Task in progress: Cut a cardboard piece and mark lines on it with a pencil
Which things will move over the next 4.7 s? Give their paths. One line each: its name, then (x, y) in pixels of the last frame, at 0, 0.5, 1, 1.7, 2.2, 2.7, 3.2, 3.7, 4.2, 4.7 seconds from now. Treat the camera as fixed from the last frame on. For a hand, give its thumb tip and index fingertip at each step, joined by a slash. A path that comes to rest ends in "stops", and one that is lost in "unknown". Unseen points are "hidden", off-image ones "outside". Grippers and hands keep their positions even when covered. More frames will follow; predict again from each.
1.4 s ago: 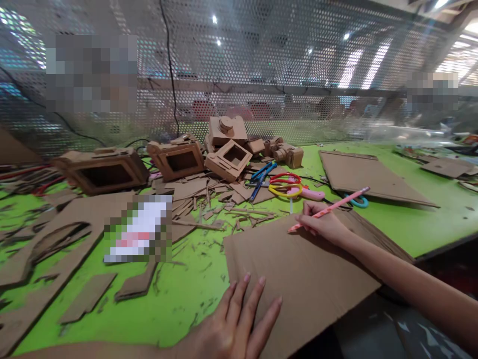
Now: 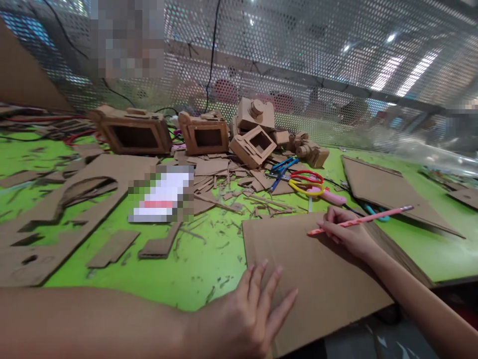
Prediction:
pink pencil: (360, 220) (360, 221) (358, 221) (360, 222) (363, 226) (364, 227) (360, 228) (371, 238) (367, 236) (368, 236)
left hand: (275, 321)/(297, 291) (271, 324)/(295, 294) (271, 325)/(294, 294) (274, 327)/(296, 293) (275, 329)/(297, 294) (274, 335)/(295, 296) (276, 332)/(296, 294) (272, 329)/(300, 296) (270, 329)/(298, 296) (269, 326)/(297, 296)
right hand: (315, 220)/(333, 229) (317, 221)/(333, 228) (317, 224)/(332, 229) (319, 229)/(335, 232) (320, 231)/(337, 235) (321, 232)/(338, 236) (321, 234)/(338, 237) (327, 239)/(343, 244) stops

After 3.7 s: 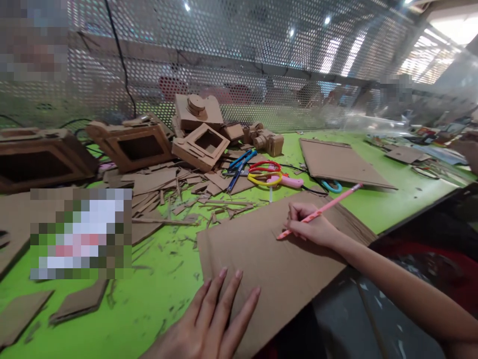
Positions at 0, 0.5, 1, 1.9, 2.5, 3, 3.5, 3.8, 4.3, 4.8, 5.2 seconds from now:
pink pencil: (319, 212) (316, 211) (316, 211) (306, 224) (260, 188) (167, 218) (269, 212) (261, 209) (263, 204) (265, 204) (270, 204)
rectangular cardboard sheet: (276, 257) (277, 258) (277, 258) (279, 257) (253, 248) (193, 248) (201, 231) stops
left hand: (237, 333)/(259, 290) (235, 334)/(258, 291) (235, 331)/(257, 291) (245, 337)/(274, 320) outside outside (230, 356)/(241, 309) (230, 354)/(242, 307) (236, 348)/(241, 309) (234, 350)/(241, 309) (210, 326)/(194, 292)
right hand: (283, 224)/(297, 224) (283, 225)/(298, 225) (282, 226)/(297, 224) (280, 205)/(277, 204) (233, 182)/(238, 187) (105, 211)/(115, 205) (215, 213)/(229, 216) (212, 211)/(232, 218) (217, 211)/(233, 218) (218, 213)/(234, 218) (224, 207)/(243, 217)

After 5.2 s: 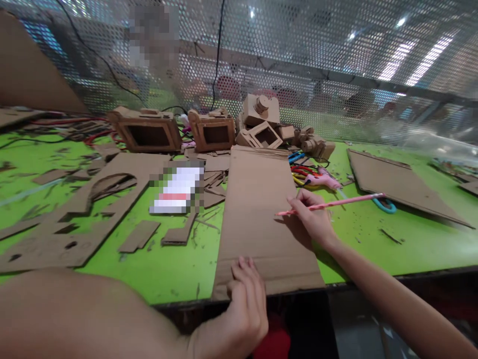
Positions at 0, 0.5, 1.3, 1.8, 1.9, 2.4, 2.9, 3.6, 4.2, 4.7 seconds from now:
pink pencil: (330, 204) (324, 208) (328, 209) (322, 208) (322, 206) (332, 223) (327, 221) (328, 223) (353, 234) (350, 228)
left hand: (261, 292)/(251, 260) (243, 292)/(245, 258) (255, 297)/(250, 258) (257, 299)/(250, 260) (256, 299)/(250, 260) (255, 296)/(250, 260) (254, 297)/(250, 259) (253, 293)/(251, 260) stops
right hand: (285, 197)/(298, 210) (282, 199)/(296, 211) (287, 199)/(301, 211) (282, 204)/(296, 213) (282, 205)/(296, 214) (284, 211)/(298, 217) (283, 213)/(297, 222) (285, 216)/(298, 224) (306, 195)/(292, 204) (316, 194)/(310, 190)

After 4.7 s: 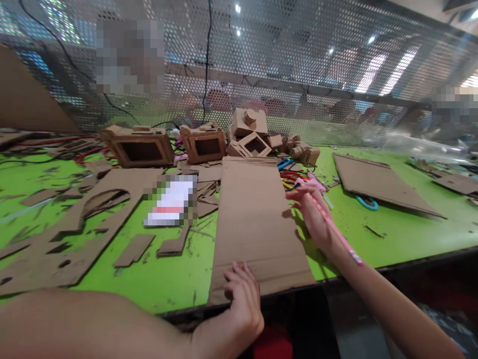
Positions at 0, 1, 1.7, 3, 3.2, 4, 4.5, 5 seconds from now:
pink pencil: (332, 225) (317, 225) (332, 241) (324, 235) (324, 238) (325, 239) (322, 240) (334, 254)
left hand: (248, 297)/(244, 264) (241, 305)/(241, 270) (241, 302)/(236, 266) (240, 297)/(236, 262) (243, 295)/(237, 262) (249, 297)/(241, 269) stops
right hand: (300, 197)/(295, 193) (271, 220)/(287, 231) (282, 224)/(297, 237) (278, 231)/(295, 240) (278, 233)/(297, 241) (279, 237)/(294, 244) (279, 240)/(297, 246) (283, 245)/(300, 255)

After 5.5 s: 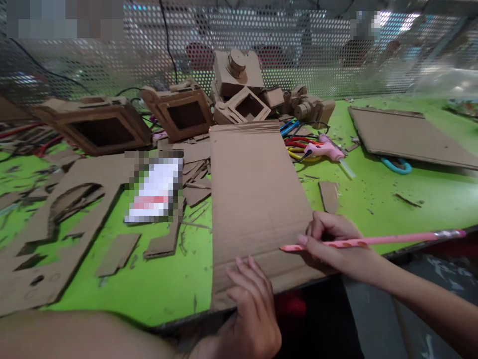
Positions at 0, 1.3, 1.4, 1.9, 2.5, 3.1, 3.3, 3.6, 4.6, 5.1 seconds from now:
pink pencil: (370, 241) (380, 268) (379, 262) (377, 266) (377, 267) (379, 267) (380, 268) (382, 268) (380, 269) (376, 266)
right hand: (297, 239)/(320, 246) (304, 257)/(330, 270) (304, 258)/(331, 271) (305, 259)/(332, 271) (305, 261)/(334, 272) (306, 262)/(334, 273) (306, 263)/(333, 274) (307, 264)/(333, 274) (304, 260)/(329, 270) (304, 261)/(330, 271)

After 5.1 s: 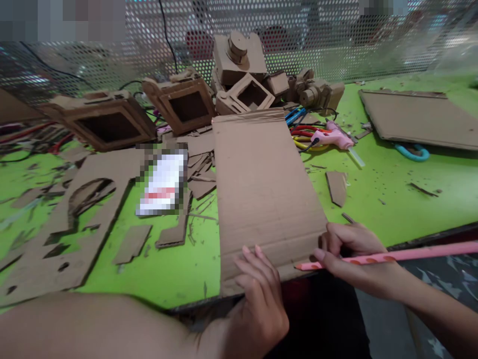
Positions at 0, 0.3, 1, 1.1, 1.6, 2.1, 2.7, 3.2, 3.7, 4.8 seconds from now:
pink pencil: (388, 257) (390, 257) (380, 212) (358, 186) (349, 178) (346, 176) (359, 156) (399, 138) (407, 132) (383, 140)
left hand: (265, 276)/(257, 250) (266, 278)/(257, 250) (267, 278)/(256, 250) (268, 278)/(256, 250) (271, 282)/(254, 248) (270, 281)/(256, 253) (258, 271)/(254, 250) (212, 159)/(195, 150) (198, 161)/(157, 137) (104, 38)/(86, 44)
right hand: (311, 251)/(339, 261) (310, 248)/(336, 259) (295, 206)/(302, 203) (285, 194)/(297, 193) (286, 175)/(305, 183) (284, 180)/(306, 187) (329, 133)/(331, 158) (357, 109)/(349, 135) (361, 102)/(357, 130) (358, 104)/(343, 116)

